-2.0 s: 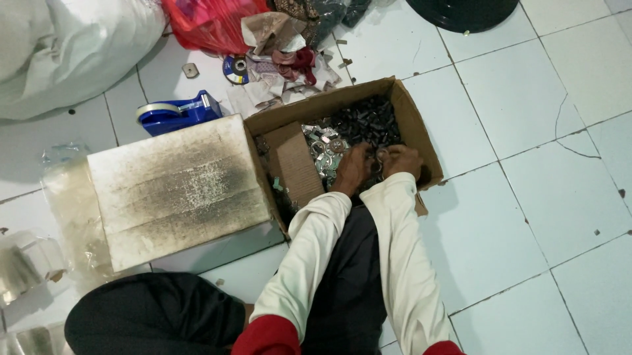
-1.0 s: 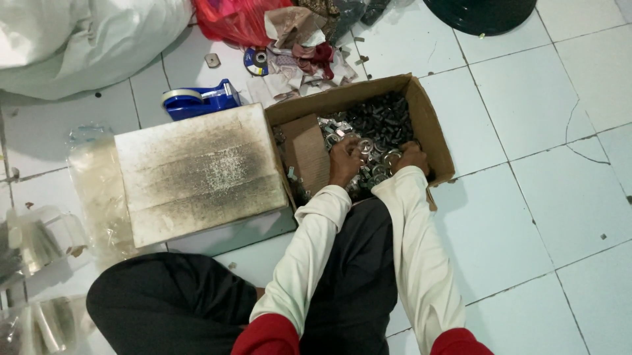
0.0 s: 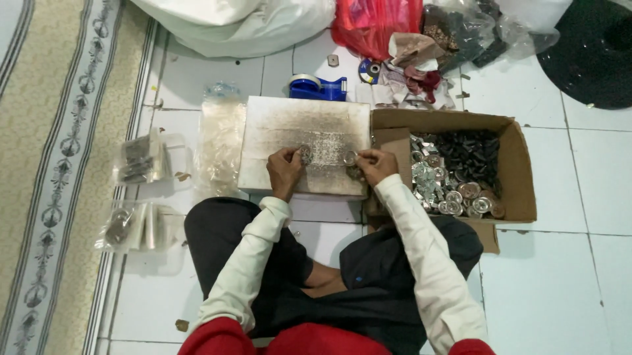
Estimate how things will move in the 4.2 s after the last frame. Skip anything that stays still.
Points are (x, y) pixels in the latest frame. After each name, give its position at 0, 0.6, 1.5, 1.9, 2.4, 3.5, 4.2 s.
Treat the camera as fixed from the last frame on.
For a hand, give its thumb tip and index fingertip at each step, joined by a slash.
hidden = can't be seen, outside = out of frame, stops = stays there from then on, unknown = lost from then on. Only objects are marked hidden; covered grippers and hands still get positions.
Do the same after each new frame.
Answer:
round silver metal disc: (304, 155) (292, 148) stops
round silver metal disc: (351, 157) (308, 150) stops
round silver metal disc: hidden hidden hidden hidden hidden (322, 163) (294, 153)
round silver metal disc: hidden hidden hidden hidden hidden (370, 163) (315, 156)
left hand: (300, 151)/(299, 150) (359, 157)/(361, 151) (461, 190)/(456, 193) (457, 191)/(460, 190) (461, 192)/(465, 194) (319, 168)/(317, 164) (352, 163)/(351, 157)
right hand: (358, 160)/(359, 155) (443, 166)/(445, 159) (473, 195)/(471, 190) (482, 191)/(482, 185) (481, 185)/(486, 183) (375, 165)/(379, 160) (438, 160)/(441, 155)

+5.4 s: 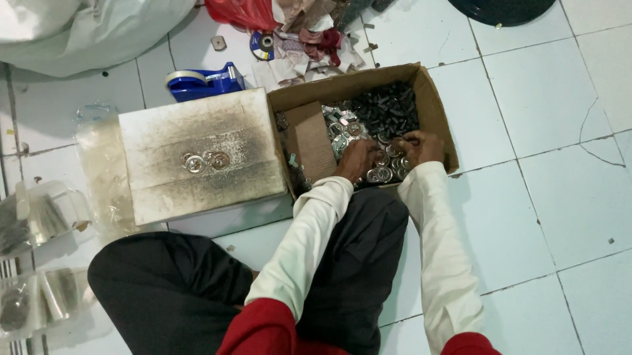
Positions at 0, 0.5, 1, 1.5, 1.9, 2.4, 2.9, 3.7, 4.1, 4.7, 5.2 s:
round silver metal disc: hidden (358, 152) (230, 177) (182, 172) (188, 176) (188, 176) (188, 176) (188, 176) (188, 176) hidden hidden
round silver metal disc: hidden (402, 139) (281, 160) (224, 167) (224, 167) (224, 167) (224, 167) (224, 167) (224, 167) hidden hidden
round silver metal disc: hidden hidden hidden hidden hidden hidden hidden (367, 155) (277, 173) (192, 179) (195, 177)
round silver metal disc: hidden hidden hidden hidden hidden hidden hidden (419, 135) (342, 145) (237, 165) (237, 165)
left hand: (380, 155)/(382, 152) (352, 153)/(352, 149) (222, 179)/(222, 174) (191, 171)/(180, 164) (344, 164)/(346, 160) (378, 161)/(382, 160) (381, 155)/(383, 153) (363, 154)/(363, 150) (270, 176)/(269, 170) (196, 176)/(184, 171) (371, 168)/(372, 162)
right hand: (401, 142)/(404, 136) (406, 136)/(411, 131) (287, 160)/(293, 152) (274, 154)/(273, 149) (400, 144)/(397, 137) (403, 157)/(400, 147) (412, 155)/(408, 140) (425, 136)/(431, 136) (348, 141)/(354, 140) (288, 158)/(293, 154) (423, 151)/(424, 144)

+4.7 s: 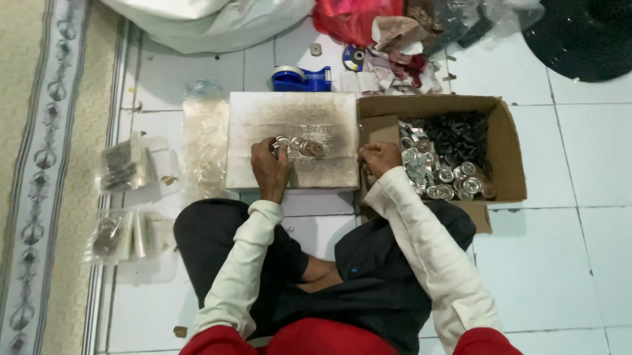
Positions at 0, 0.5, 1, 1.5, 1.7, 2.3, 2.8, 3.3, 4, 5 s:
round silver metal disc: hidden hidden hidden hidden (440, 163) (322, 160) (297, 147) (289, 146) stops
round silver metal disc: hidden hidden hidden hidden (483, 162) (365, 156) (313, 148) stops
left hand: (283, 148)/(273, 141) (436, 174)/(438, 170) (443, 173)/(445, 173) (442, 161)/(447, 158) (439, 160)/(440, 159) (316, 156)/(313, 154) (305, 146)/(298, 138) (445, 175)/(451, 170) (457, 186)/(462, 183) (368, 160)/(365, 159)
right hand: (362, 150)/(365, 149) (482, 173)/(484, 167) (477, 174)/(478, 167) (488, 160)/(491, 160) (485, 159)/(489, 160) (373, 158)/(373, 153) (375, 148)/(372, 141) (489, 188)/(494, 177) (491, 185)/(489, 177) (450, 152)/(455, 149)

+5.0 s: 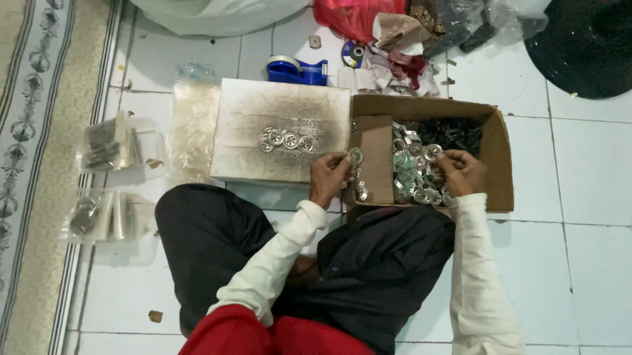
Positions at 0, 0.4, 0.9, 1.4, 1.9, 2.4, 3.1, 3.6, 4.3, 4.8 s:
round silver metal disc: (354, 156) (286, 145) (275, 141) (275, 141) (275, 141) (275, 141) (275, 141) hidden hidden hidden
round silver metal disc: (433, 153) (316, 148) (295, 145) (295, 145) (295, 145) (295, 145) (295, 145) hidden hidden hidden
round silver metal disc: hidden hidden hidden hidden hidden hidden (427, 167) (298, 155) (274, 139) (274, 139)
round silver metal disc: hidden hidden hidden hidden hidden hidden (478, 177) (366, 150) (287, 152) (287, 152)
left hand: (351, 157)/(350, 156) (281, 149)/(281, 147) (355, 163)/(356, 158) (428, 193)/(430, 191) (432, 192)/(434, 187) (440, 187)/(442, 184) (428, 166)/(426, 158) (292, 155)/(290, 150) (363, 161)/(367, 154) (418, 191)/(419, 188)
right hand: (434, 155)/(440, 152) (320, 150)/(327, 147) (430, 160)/(433, 153) (469, 193)/(471, 183) (475, 190)/(475, 185) (479, 179)/(487, 179) (478, 178)/(487, 177) (370, 153)/(376, 151) (433, 156)/(436, 148) (465, 188)/(469, 179)

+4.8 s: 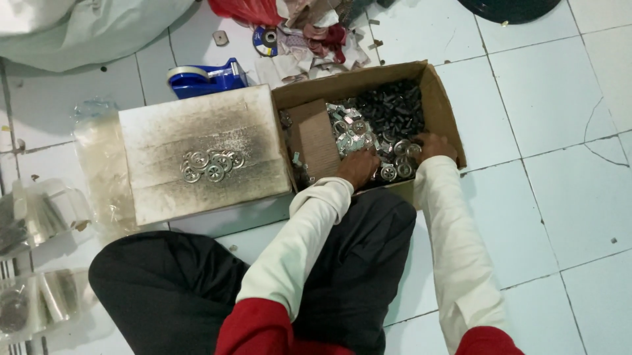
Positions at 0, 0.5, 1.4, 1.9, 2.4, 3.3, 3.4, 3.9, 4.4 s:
round silver metal disc: hidden hidden (355, 148) (232, 179) (202, 170) stops
round silver metal disc: hidden hidden (414, 150) (280, 160) (222, 172) stops
round silver metal disc: hidden hidden hidden hidden hidden hidden hidden (388, 150) (265, 161)
round silver metal disc: hidden hidden hidden hidden hidden hidden hidden (427, 137) (315, 138)
left hand: (371, 168)/(372, 165) (378, 164)/(379, 159) (353, 156)/(353, 152) (221, 189)/(220, 184) (252, 168)/(249, 161) (391, 171)/(394, 159) (391, 169)/(396, 162) (382, 146)/(384, 141) (258, 164)/(259, 160)
right hand: (415, 154)/(417, 143) (421, 146)/(425, 142) (422, 131)/(430, 128) (285, 160)/(286, 151) (340, 137)/(342, 127) (426, 151)/(429, 148) (433, 152)/(436, 150) (428, 134)/(434, 132) (324, 136)/(327, 131)

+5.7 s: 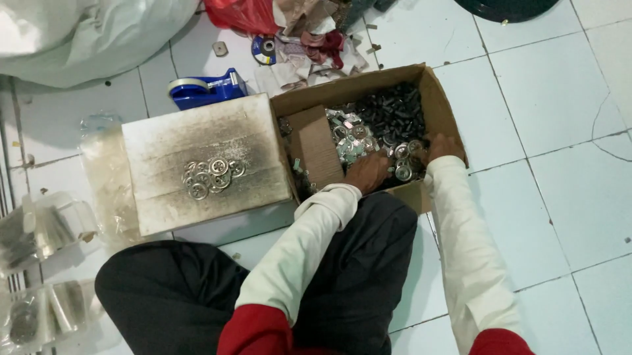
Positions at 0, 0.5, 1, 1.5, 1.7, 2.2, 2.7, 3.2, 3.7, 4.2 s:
round silver metal disc: hidden hidden hidden (379, 149) (316, 163) (195, 177) hidden hidden hidden hidden
round silver metal disc: hidden hidden (419, 135) (416, 133) (413, 136) (241, 171) hidden hidden hidden hidden
left hand: (388, 172)/(386, 167) (401, 175)/(403, 163) (400, 162)/(404, 160) (375, 146)/(375, 143) (311, 160)/(310, 156) (187, 177)/(187, 173) (153, 207)/(150, 205) (115, 208)/(112, 200) (93, 229)/(77, 215) (67, 221)/(63, 220)
right hand: (433, 153)/(431, 152) (419, 142)/(423, 139) (422, 135)/(424, 133) (420, 132)/(424, 128) (417, 135)/(422, 130) (246, 171)/(249, 162) (244, 178)/(248, 171) (192, 177)/(194, 170) (148, 195)/(148, 181) (107, 196)/(108, 193)

